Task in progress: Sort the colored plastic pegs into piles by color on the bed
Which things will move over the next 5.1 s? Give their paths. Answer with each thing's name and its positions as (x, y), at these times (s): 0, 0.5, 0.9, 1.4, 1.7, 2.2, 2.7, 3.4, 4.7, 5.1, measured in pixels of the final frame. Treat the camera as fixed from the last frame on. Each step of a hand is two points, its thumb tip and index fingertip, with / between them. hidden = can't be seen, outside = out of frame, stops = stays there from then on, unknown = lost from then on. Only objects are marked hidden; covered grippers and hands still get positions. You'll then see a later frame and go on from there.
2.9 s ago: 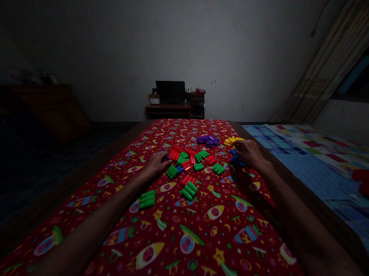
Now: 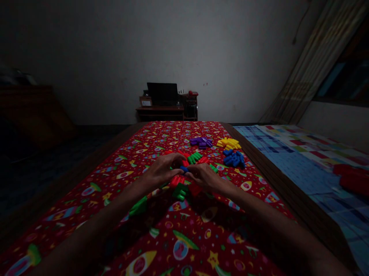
blue peg block: (184, 169) (236, 155) hidden hidden hidden hidden hidden hidden hidden hidden
green four-peg block: (213, 169) (213, 169) (213, 169) (213, 169) (213, 169) (213, 169) (213, 169) (213, 169) (202, 160) (203, 160)
green four-peg block: (194, 158) (194, 158) (194, 158) (194, 158) (192, 158) (180, 160) (169, 162) stops
green peg block: (175, 161) (175, 161) (175, 161) (175, 161) (175, 161) (148, 178) (151, 177) stops
red three-peg block: (195, 189) (195, 189) (195, 189) (195, 189) (195, 189) (161, 183) (174, 178) stops
left hand: (184, 169)/(186, 162) (181, 163)/(183, 161) (183, 168)/(186, 162) (185, 177)/(189, 171) (158, 154)/(162, 150) (160, 162)/(163, 161) (157, 162)/(155, 168) (156, 162)/(153, 168) (159, 166)/(158, 167) (157, 162)/(155, 167)
right hand: (187, 174)/(188, 178) (237, 154)/(241, 158) (228, 144)/(228, 147) (199, 168)/(196, 160) (196, 151)/(193, 156) (164, 172)/(162, 164) (193, 156)/(189, 156) (203, 167)/(202, 163) (206, 162)/(205, 158) (166, 183)/(164, 184)

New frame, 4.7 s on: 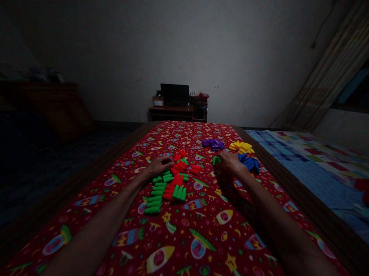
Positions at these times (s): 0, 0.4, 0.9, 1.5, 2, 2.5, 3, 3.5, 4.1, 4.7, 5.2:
green four-peg block: (184, 162) (184, 162) (184, 162) (184, 162) (184, 162) (184, 162) (184, 162) (187, 162) (186, 164) (214, 156) hidden
green two-peg block: (184, 177) (188, 174) (192, 170) (211, 163) hidden hidden hidden hidden hidden hidden hidden
green peg block: (167, 174) (167, 174) (167, 174) (167, 174) (166, 170) (186, 162) (215, 154) (210, 160) hidden hidden hidden
left hand: (173, 164)/(172, 165) (172, 160)/(169, 165) (170, 156)/(167, 164) (175, 165)/(174, 159) (168, 175)/(166, 170) (189, 167)/(188, 160) (174, 164)/(174, 159) (185, 160)/(188, 159) (185, 161)/(186, 161) (172, 172)/(174, 170) (162, 203)/(166, 197)
right hand: (219, 164)/(218, 159) (182, 181)/(178, 181) (187, 177)/(187, 172) (213, 156)/(210, 156) (203, 162)/(202, 167) (190, 166)/(186, 166) (219, 152)/(220, 159) (215, 152)/(214, 155) (195, 164)/(193, 163) (219, 153)/(220, 157) (213, 150)/(213, 156)

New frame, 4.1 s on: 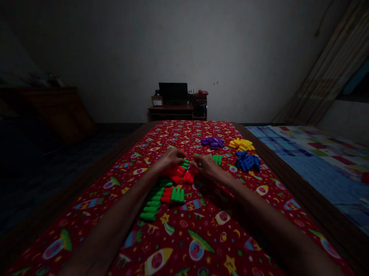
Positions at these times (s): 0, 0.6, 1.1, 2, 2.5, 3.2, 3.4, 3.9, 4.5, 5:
green four-peg block: (184, 164) (213, 155) hidden hidden hidden hidden hidden hidden hidden hidden
green four-peg block: (178, 195) (178, 195) (178, 195) (178, 195) (178, 195) (188, 190) (199, 175) (217, 161) hidden hidden
green peg block: (156, 194) (156, 194) (156, 198) (171, 198) (181, 198) (181, 198) (181, 198) hidden hidden hidden
left hand: (184, 161)/(185, 161) (170, 173)/(172, 171) (160, 205)/(164, 198) unknown
right hand: (193, 164)/(191, 163) (219, 152)/(220, 155) (212, 149)/(212, 155) (178, 178)/(180, 181) (200, 161)/(199, 166) (188, 188)/(186, 184) (200, 170)/(204, 172) (228, 150)/(227, 151) (241, 153)/(240, 151) (253, 152)/(251, 150)

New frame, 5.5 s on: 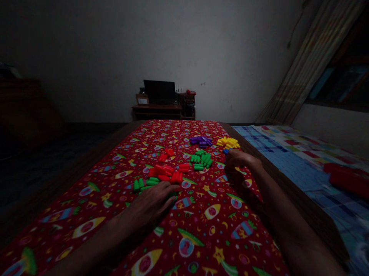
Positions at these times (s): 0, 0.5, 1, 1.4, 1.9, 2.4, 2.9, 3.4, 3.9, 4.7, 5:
green peg block: hidden (170, 187) (191, 161) (198, 159) hidden hidden hidden hidden hidden hidden hidden
green two-peg block: (153, 182) (153, 182) (153, 182) (153, 182) (153, 182) (153, 182) (153, 182) (156, 184) (159, 186) (192, 158) (201, 150)
green peg block: (138, 185) (138, 185) hidden hidden hidden hidden (142, 186) (169, 176) (208, 148) hidden hidden
green peg block: (146, 189) (146, 189) (146, 189) (146, 189) (149, 197) (172, 175) (206, 158) hidden hidden hidden hidden
left hand: (174, 198)/(181, 191) (173, 190)/(176, 177) (167, 182)/(170, 176) (144, 187)/(146, 180) (152, 198)/(149, 194) (164, 184)/(167, 179) (141, 191)/(147, 181) (169, 180)/(168, 171) (164, 186)/(167, 182) (172, 182)/(168, 178) (166, 178)/(168, 180)
right hand: (231, 165)/(232, 168) (191, 167)/(192, 174) (193, 163)/(190, 166) (205, 158)/(202, 156) (195, 160)/(191, 160) (180, 178)/(180, 180) (211, 155)/(215, 163) (183, 169)/(182, 173) (211, 148)/(209, 145) (176, 184)/(167, 181) (201, 151)/(201, 152)

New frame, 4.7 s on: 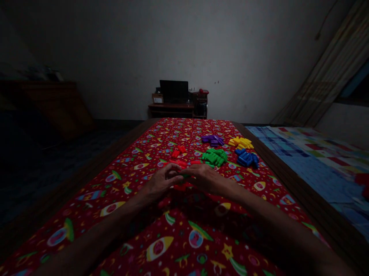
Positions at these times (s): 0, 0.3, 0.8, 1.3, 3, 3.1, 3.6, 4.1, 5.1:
green two-peg block: (204, 155) (214, 147) hidden hidden hidden hidden hidden hidden hidden
red peg block: (178, 152) (178, 152) (178, 152) (178, 152) (183, 161) (185, 162) hidden hidden hidden
left hand: (184, 176)/(181, 172) (179, 171)/(180, 174) (177, 174)/(181, 167) (182, 187)/(188, 175) (188, 149)/(189, 151) (189, 155)/(189, 158) (179, 174)/(181, 167) (184, 174)/(187, 171) (184, 172)/(186, 169)
right hand: (188, 178)/(179, 174) (213, 149)/(212, 149) (216, 147)/(215, 150) (228, 153)/(226, 151) (187, 185)/(180, 177) (187, 185)/(181, 180) (196, 183)/(192, 181) (216, 183)/(212, 175) (227, 170)/(225, 171)

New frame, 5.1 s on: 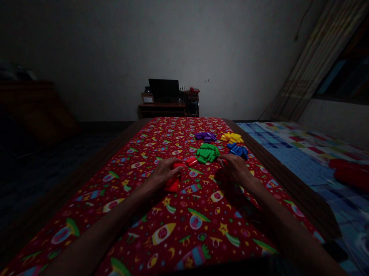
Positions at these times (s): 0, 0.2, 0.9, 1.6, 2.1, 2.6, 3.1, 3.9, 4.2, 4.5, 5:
red two-peg block: (191, 161) (190, 162) (227, 165) hidden hidden hidden hidden hidden hidden hidden hidden
left hand: (181, 167)/(182, 164) (180, 164)/(179, 166) (178, 166)/(179, 159) (191, 173)/(191, 159) (174, 164)/(176, 159) (175, 166)/(173, 163) (195, 174)/(196, 167) (169, 165)/(169, 158) (188, 169)/(187, 159) (183, 171)/(183, 165) (167, 168)/(167, 164)
right hand: (220, 162)/(218, 163) (197, 170)/(190, 165) (228, 158)/(224, 154) (191, 179)/(181, 170) (231, 159)/(229, 163) (226, 157)/(225, 162) (201, 179)/(198, 173) (224, 160)/(225, 163) (205, 174)/(199, 166) (216, 161)/(214, 162) (229, 152)/(226, 156)

